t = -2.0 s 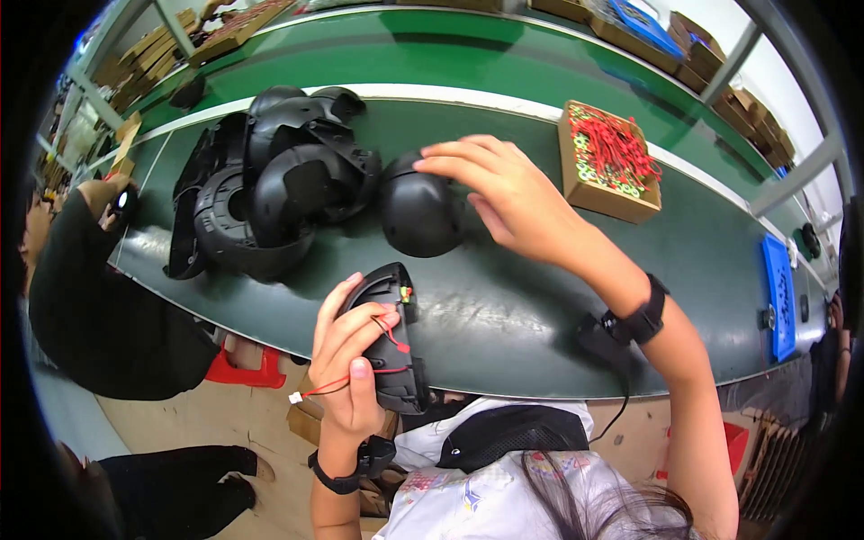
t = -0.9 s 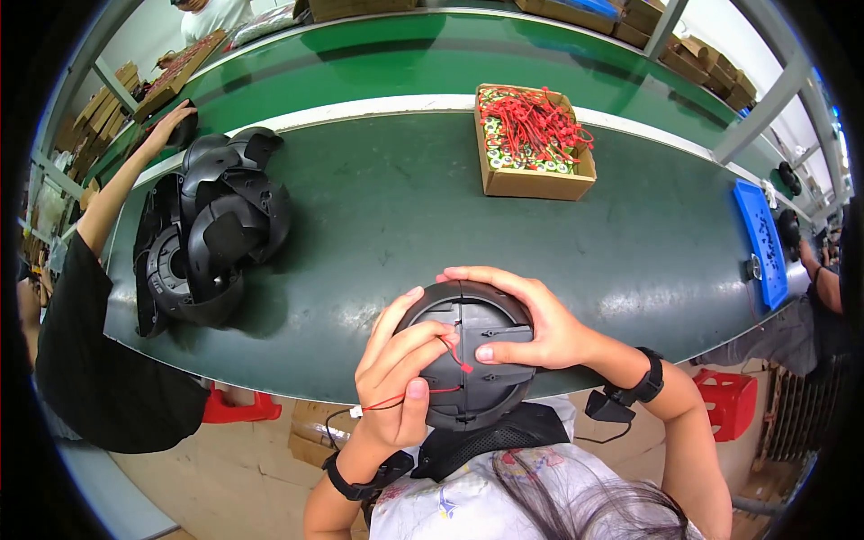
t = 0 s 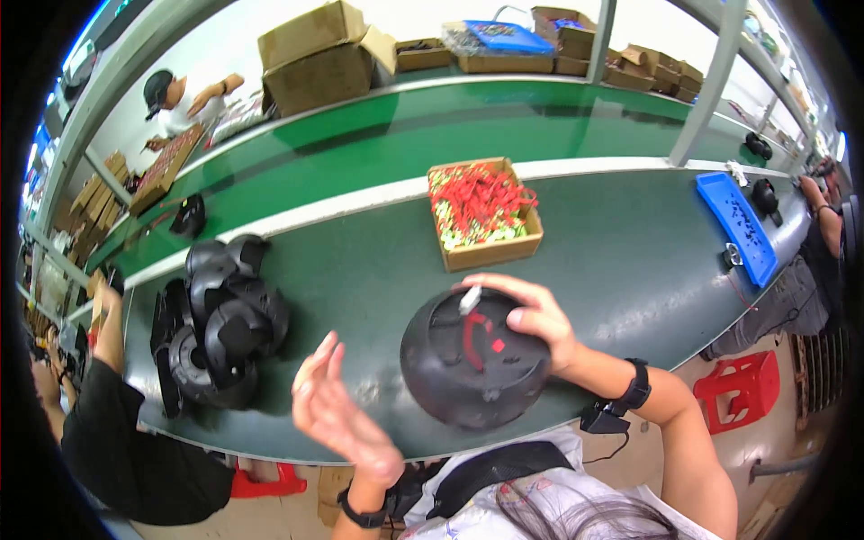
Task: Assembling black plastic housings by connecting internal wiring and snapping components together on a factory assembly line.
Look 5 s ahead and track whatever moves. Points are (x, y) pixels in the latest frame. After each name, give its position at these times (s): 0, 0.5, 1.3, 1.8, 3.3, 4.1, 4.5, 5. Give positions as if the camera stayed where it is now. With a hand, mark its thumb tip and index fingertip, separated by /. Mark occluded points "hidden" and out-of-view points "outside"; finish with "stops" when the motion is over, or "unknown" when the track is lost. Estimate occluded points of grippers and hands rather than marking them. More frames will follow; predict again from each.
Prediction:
black half shell with red wires: (445, 367) (516, 122) (591, 115) stops
black domed cover shell: (508, 348) (543, 124) (609, 117) stops
left hand: (387, 470)/(303, 372) (417, 452)/(390, 419) (406, 453)/(383, 430) (387, 439)/(375, 426) (375, 448)/(365, 436) (387, 438)/(380, 427) (392, 434)/(387, 422) (389, 454)/(385, 438)
right hand: (513, 325)/(469, 282) (551, 107)/(559, 107) (559, 147)/(569, 132) (599, 343)/(608, 302) (601, 353)/(609, 310) (602, 355)/(610, 312) (604, 356)/(612, 314) (594, 298)/(591, 263)

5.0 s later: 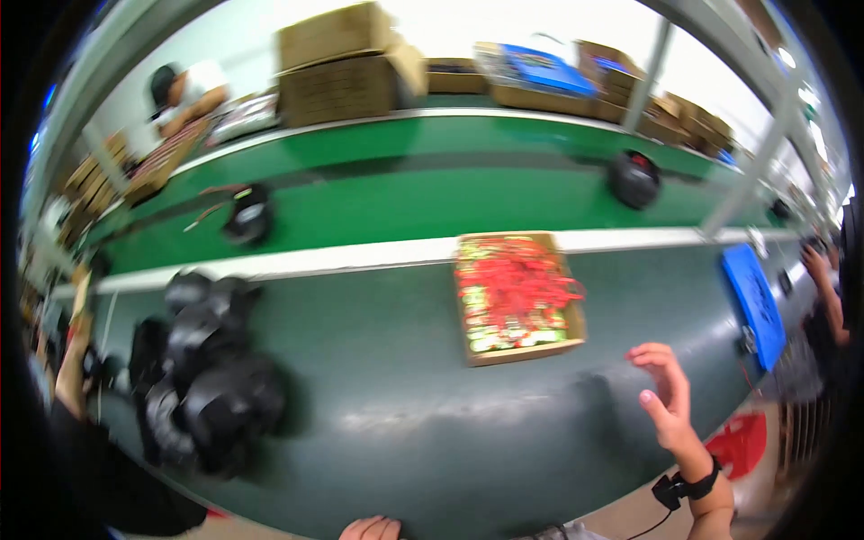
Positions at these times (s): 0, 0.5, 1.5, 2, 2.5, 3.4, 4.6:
black half shell with red wires: (248, 216) (243, 227) (438, 517) (511, 497) (504, 496) (504, 495) (492, 507)
left hand: (398, 536)/(394, 522) (420, 530)/(413, 519) outside/(355, 425) (506, 510)/(477, 431) (505, 512)/(502, 474) (478, 483)/(492, 467) (452, 495)/(476, 464)
right hand: (634, 403)/(634, 364) (254, 237)/(248, 218) outside/(484, 525) (550, 462)/(540, 460) (527, 474)/(515, 469) (532, 450)/(534, 423) (503, 467)/(477, 416)

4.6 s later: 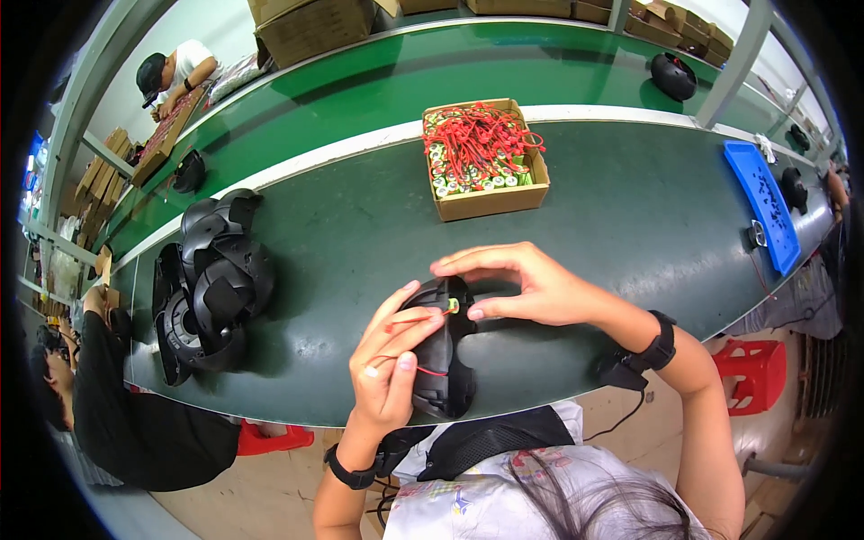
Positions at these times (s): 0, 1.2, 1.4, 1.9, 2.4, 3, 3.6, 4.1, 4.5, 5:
black half shell with red wires: (439, 348) (302, 409) (301, 407) (319, 395) (334, 381) (365, 380) (362, 380) (367, 382) (370, 379) (379, 375)
black domed cover shell: (246, 275) (246, 275) (261, 271) (294, 210) (425, 266) (422, 256) (422, 256) (422, 256) (455, 264) (444, 361)
black domed cover shell: (219, 289) (219, 289) (219, 289) (274, 268) (328, 251) stops
left hand: (414, 349)/(441, 317) (283, 416)/(296, 382) (283, 413)/(297, 380) (311, 395)/(321, 363) (329, 384)/(349, 349) (351, 390)/(377, 356) (347, 388)/(370, 353) (357, 386)/(383, 356) (365, 382)/(384, 352) (379, 385)/(399, 351)
right hand: (471, 321)/(438, 262) (280, 302)/(269, 248) (267, 265)/(285, 228) (341, 255)/(316, 187) (490, 288)/(449, 270) (397, 356)/(393, 348) (390, 341)/(370, 304) (398, 341)/(375, 302) (478, 286)/(474, 248) (437, 377)/(404, 292)

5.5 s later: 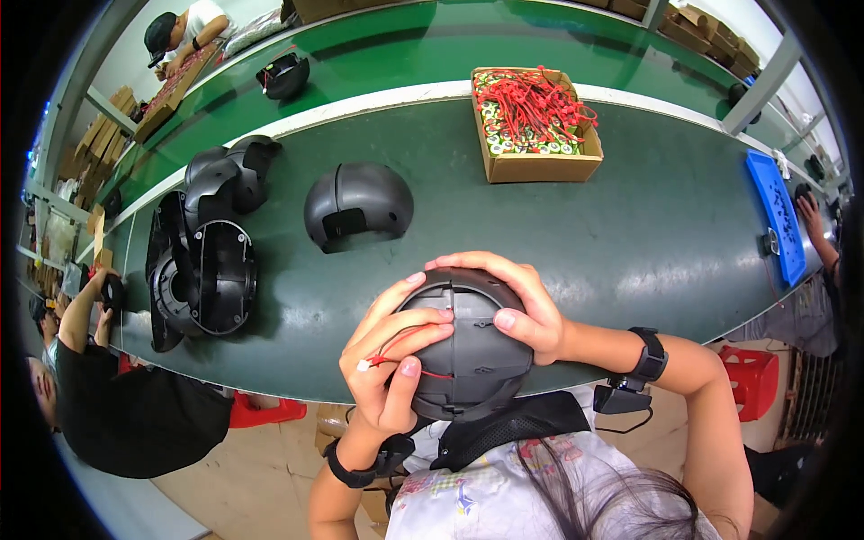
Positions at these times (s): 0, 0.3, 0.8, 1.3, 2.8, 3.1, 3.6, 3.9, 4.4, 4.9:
black half shell with red wires: (425, 346) (424, 343) (432, 344) (435, 346) (440, 304) (443, 317) (450, 317) (439, 316) (460, 303) (484, 292)
black domed cover shell: (493, 343) (492, 339) (498, 342) (500, 344) (499, 333) (503, 342) (505, 341) (499, 338) (527, 334) (545, 340)
left hand: (422, 356)/(450, 322) (415, 352)/(444, 319) (425, 360)/(452, 326) (425, 365)/(458, 332) (497, 385)/(404, 262) (477, 388)/(397, 285) (443, 321)/(430, 319) (484, 419)/(383, 285) (531, 409)/(389, 272) (555, 403)/(425, 253)
right hand: (485, 323)/(445, 261) (487, 311)/(447, 258) (495, 317)/(443, 265) (491, 293)/(434, 271) (512, 269)/(463, 234) (512, 284)/(461, 241) (506, 295)/(456, 248) (514, 286)/(464, 241) (553, 258)/(484, 224) (552, 246)/(485, 254)

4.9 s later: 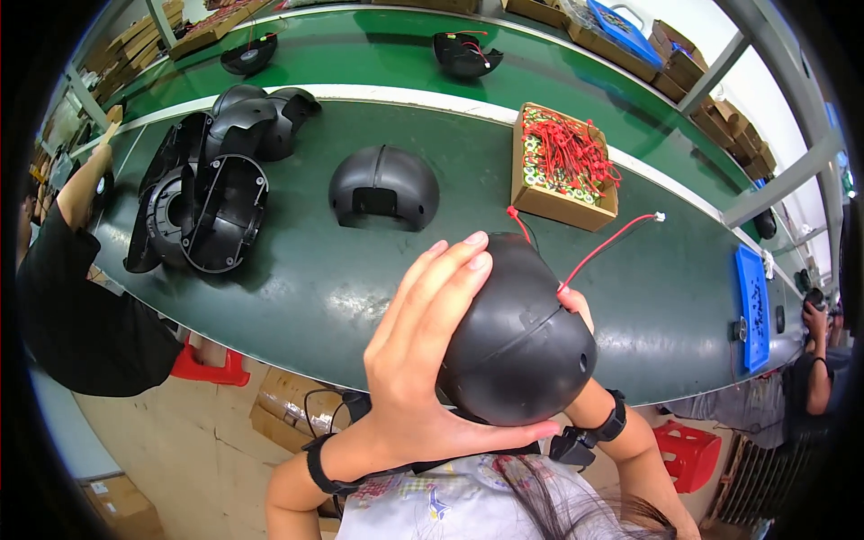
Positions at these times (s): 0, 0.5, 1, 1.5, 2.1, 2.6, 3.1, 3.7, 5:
black half shell with red wires: (494, 302) (466, 306) (477, 307) (474, 308) (466, 304) (474, 316) (468, 332) (461, 339) (495, 307)
black domed cover shell: (537, 359) (511, 348) (517, 347) (522, 348) (516, 354) (526, 361) (509, 380) (498, 386) (539, 355)
left hand: (541, 415)/(483, 247) (509, 381)/(491, 258) (516, 388)/(496, 259) (510, 384)/(464, 257) (495, 327)/(471, 239) (508, 365)/(490, 256) (509, 431)/(468, 265) (503, 416)/(471, 287) (516, 348)/(516, 254)
right hand: (556, 279)/(492, 271) (488, 371)/(484, 281) (510, 357)/(496, 278) (523, 355)/(500, 271) (522, 351)/(493, 271) (521, 364)/(495, 292) (484, 384)/(462, 297) (483, 378)/(471, 322) (563, 332)/(530, 294)

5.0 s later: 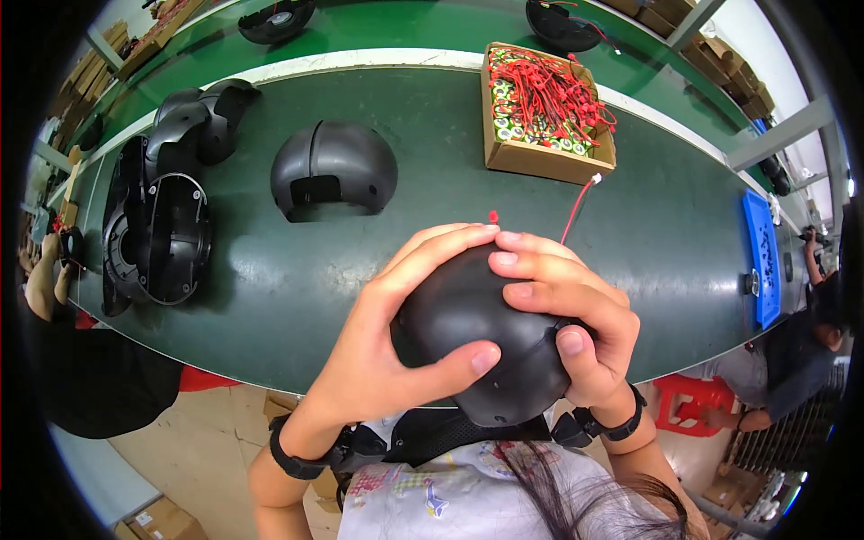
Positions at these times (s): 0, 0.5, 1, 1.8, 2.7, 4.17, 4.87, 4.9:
black half shell with red wires: (467, 310) (480, 346) (382, 379) (593, 301) (498, 11) (639, 44) stops
black domed cover shell: (527, 367) (536, 400) (459, 407) (686, 318) (533, 21) (668, 60) stops
black half shell with red wires: (560, 27) (560, 27) (560, 27) (560, 27) (560, 27) (607, 354) (652, 368) (652, 368)
left hand: (497, 359)/(490, 234) (515, 420)/(468, 254) (420, 446)/(351, 299) (453, 422)/(404, 268) (430, 369)/(419, 321) (525, 390)/(526, 324) (523, 381)/(525, 319) (521, 379)/(524, 318)
right hand: (555, 337)/(510, 290) (510, 377)/(477, 337) (477, 426)/(467, 266) (560, 371)/(636, 227) (520, 48)/outside (544, 357)/(543, 354) (554, 369)/(562, 361) (555, 372)/(564, 365)

